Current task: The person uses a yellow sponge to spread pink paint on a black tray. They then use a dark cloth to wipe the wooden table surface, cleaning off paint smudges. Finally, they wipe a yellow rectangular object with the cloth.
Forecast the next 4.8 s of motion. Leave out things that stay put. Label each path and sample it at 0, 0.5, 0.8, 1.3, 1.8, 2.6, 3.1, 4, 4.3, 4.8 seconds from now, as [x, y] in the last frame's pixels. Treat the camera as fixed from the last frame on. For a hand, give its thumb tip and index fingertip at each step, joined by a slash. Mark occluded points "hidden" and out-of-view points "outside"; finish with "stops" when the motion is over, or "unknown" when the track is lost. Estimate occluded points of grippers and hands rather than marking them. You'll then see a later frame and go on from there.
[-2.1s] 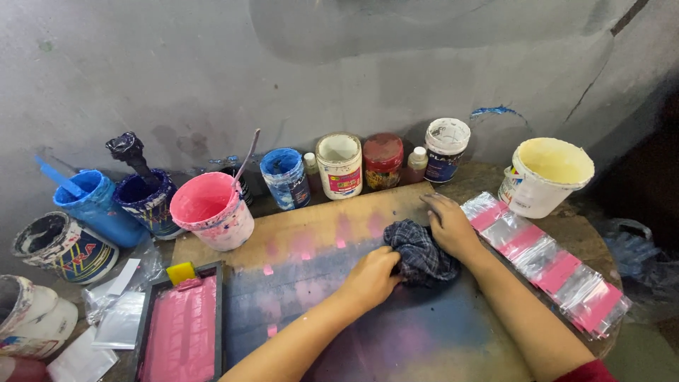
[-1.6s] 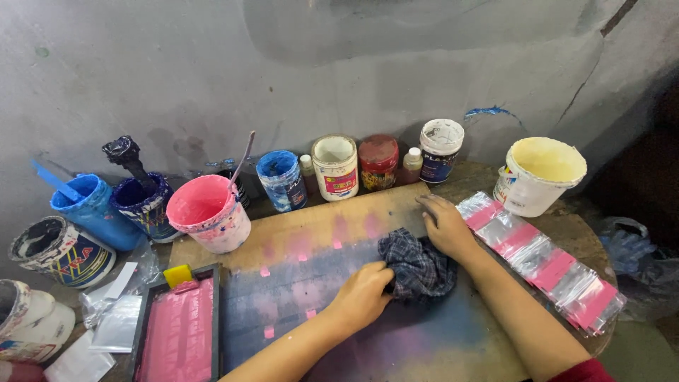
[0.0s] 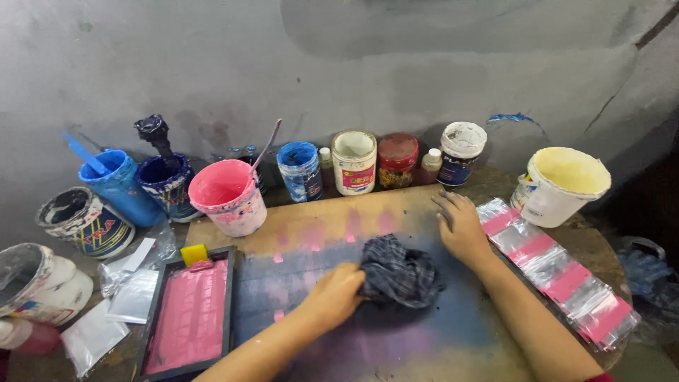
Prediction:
dark plaid cloth: [400, 273] [384, 261] [383, 247] [373, 206] [366, 211] [365, 217] [360, 217] [387, 239] [402, 225] [403, 209]
left hand: [367, 296]/[358, 288] [369, 297]/[361, 287] [352, 266]/[347, 256] [353, 228]/[347, 220] [347, 230]/[338, 221] [347, 238]/[338, 229] [351, 244]/[341, 234] [384, 271]/[375, 261] [387, 252]/[379, 238] [394, 228]/[398, 201]
right hand: [441, 216]/[433, 199] [437, 217]/[428, 201] [437, 218]/[429, 201] [435, 219]/[428, 202] [436, 221]/[428, 205] [428, 229]/[421, 216] [427, 230]/[421, 218] [420, 232]/[411, 218] [433, 220]/[422, 207] [432, 225]/[414, 218]

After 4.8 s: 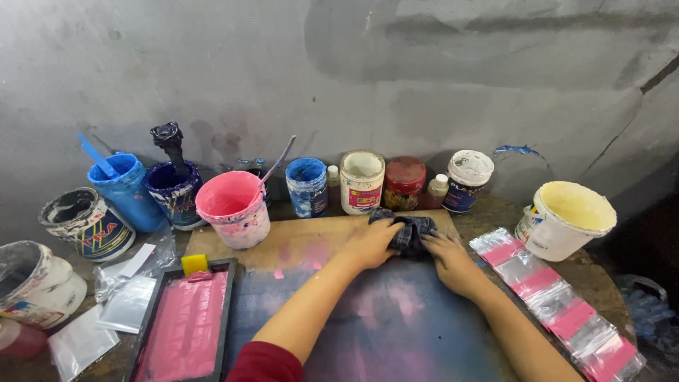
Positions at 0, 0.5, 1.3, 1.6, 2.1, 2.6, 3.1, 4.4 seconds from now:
dark plaid cloth: [407, 233] [399, 238] [403, 237] [372, 229] [372, 238] [379, 266] [350, 273] [343, 273]
left hand: [398, 252]/[403, 225] [360, 246]/[374, 256] [384, 250]/[392, 233] [361, 239]/[366, 239] [361, 249]/[360, 227] [367, 266]/[383, 260] [337, 287]/[347, 287] [357, 305]/[355, 271]
right hand: [436, 252]/[418, 243] [441, 250]/[416, 234] [450, 253]/[440, 220] [449, 251]/[439, 220] [447, 251]/[435, 221] [440, 252]/[426, 222] [447, 244]/[433, 218] [394, 277]/[370, 240]

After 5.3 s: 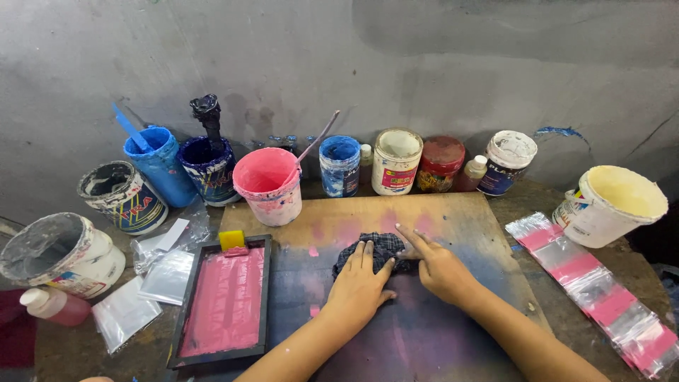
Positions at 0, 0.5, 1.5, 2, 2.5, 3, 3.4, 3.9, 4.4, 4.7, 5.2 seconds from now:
dark plaid cloth: [376, 256] [381, 255] [380, 254] [382, 253] [394, 242] [396, 216] [406, 303] [364, 240] [358, 208] [353, 266] [355, 277]
left hand: [395, 294]/[392, 258] [394, 291]/[391, 260] [394, 287]/[392, 259] [376, 276]/[385, 268] [377, 263]/[379, 240] [390, 236]/[384, 225] [394, 343]/[391, 302] [354, 265]/[349, 250] [354, 231]/[348, 224] [349, 298]/[351, 278] [349, 299]/[346, 276]
right hand: [426, 261]/[399, 226] [436, 246]/[425, 207] [435, 245]/[413, 220] [407, 269]/[394, 260] [424, 240]/[413, 230] [454, 220]/[441, 213] [452, 223]/[441, 216] [416, 257]/[401, 255] [422, 250]/[407, 247] [419, 256]/[401, 252] [395, 292]/[370, 284]

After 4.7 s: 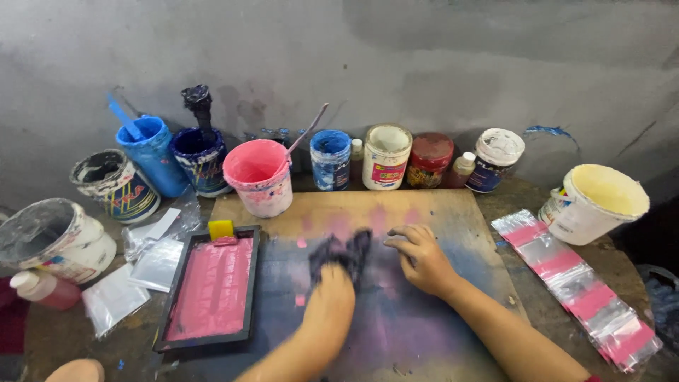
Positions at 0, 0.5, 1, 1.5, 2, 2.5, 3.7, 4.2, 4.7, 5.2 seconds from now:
dark plaid cloth: [341, 259] [342, 270] [335, 205] [346, 291] [342, 206] [320, 248] [308, 227] [314, 290] [310, 221] [307, 306]
left hand: [336, 290]/[338, 270] [336, 290]/[333, 268] [339, 224]/[332, 210] [346, 313]/[340, 303] [340, 223]/[334, 210] [307, 269]/[313, 267] [296, 247]/[301, 244] [300, 320]/[306, 291] [305, 234]/[310, 232] [308, 338]/[304, 326]
right hand: [404, 249]/[386, 245] [379, 284]/[354, 275] [387, 261]/[373, 246] [393, 254]/[383, 250] [396, 249]/[387, 246] [393, 258]/[383, 252] [378, 275]/[367, 267] stops

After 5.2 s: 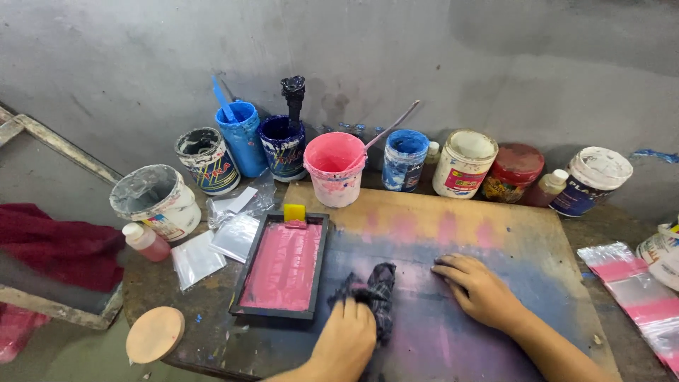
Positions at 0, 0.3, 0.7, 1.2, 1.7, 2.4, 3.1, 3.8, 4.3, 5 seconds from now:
dark plaid cloth: [369, 298] [365, 225] [364, 216] [381, 272] [374, 206] [392, 296] [410, 211] [490, 264] [493, 230] [507, 288]
left hand: [368, 328]/[364, 317] [359, 244]/[360, 246] [359, 241]/[362, 244] [375, 301]/[375, 296] [373, 218]/[377, 222] [385, 321]/[382, 316] [409, 224]/[408, 228] [477, 274]/[481, 259] [484, 236]/[483, 234] [512, 313]/[512, 312]
right hand: [448, 282]/[433, 270] [449, 281]/[435, 270] [450, 281]/[436, 271] [451, 278]/[438, 269] [456, 275]/[443, 267] [451, 280]/[436, 271] [492, 244]/[481, 237] [525, 235]/[514, 226] [549, 236]/[541, 218] [550, 236]/[539, 217]

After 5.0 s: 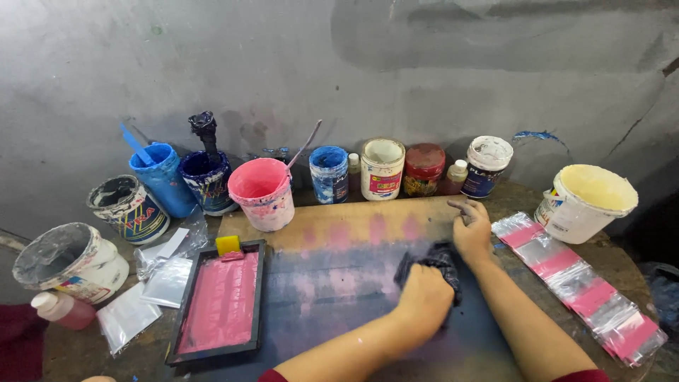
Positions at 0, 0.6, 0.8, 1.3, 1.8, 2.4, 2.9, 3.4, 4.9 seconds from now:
dark plaid cloth: [433, 271] [415, 220] [416, 224] [426, 271] [401, 214] [425, 286] [397, 222] [368, 238] [312, 243]
left hand: [440, 292]/[441, 292] [414, 235]/[403, 222] [417, 239]/[407, 229] [448, 310]/[431, 301] [403, 228]/[393, 223] [452, 322]/[443, 325] [395, 237]/[390, 234] [373, 252]/[375, 254] [301, 257]/[305, 256]
right hand: [461, 217]/[450, 202] [462, 216]/[452, 201] [463, 215]/[454, 201] [467, 217]/[458, 201] [467, 217]/[457, 201] [465, 217]/[455, 202] [467, 217]/[458, 200] [463, 217]/[453, 200] [323, 272]/[309, 249]

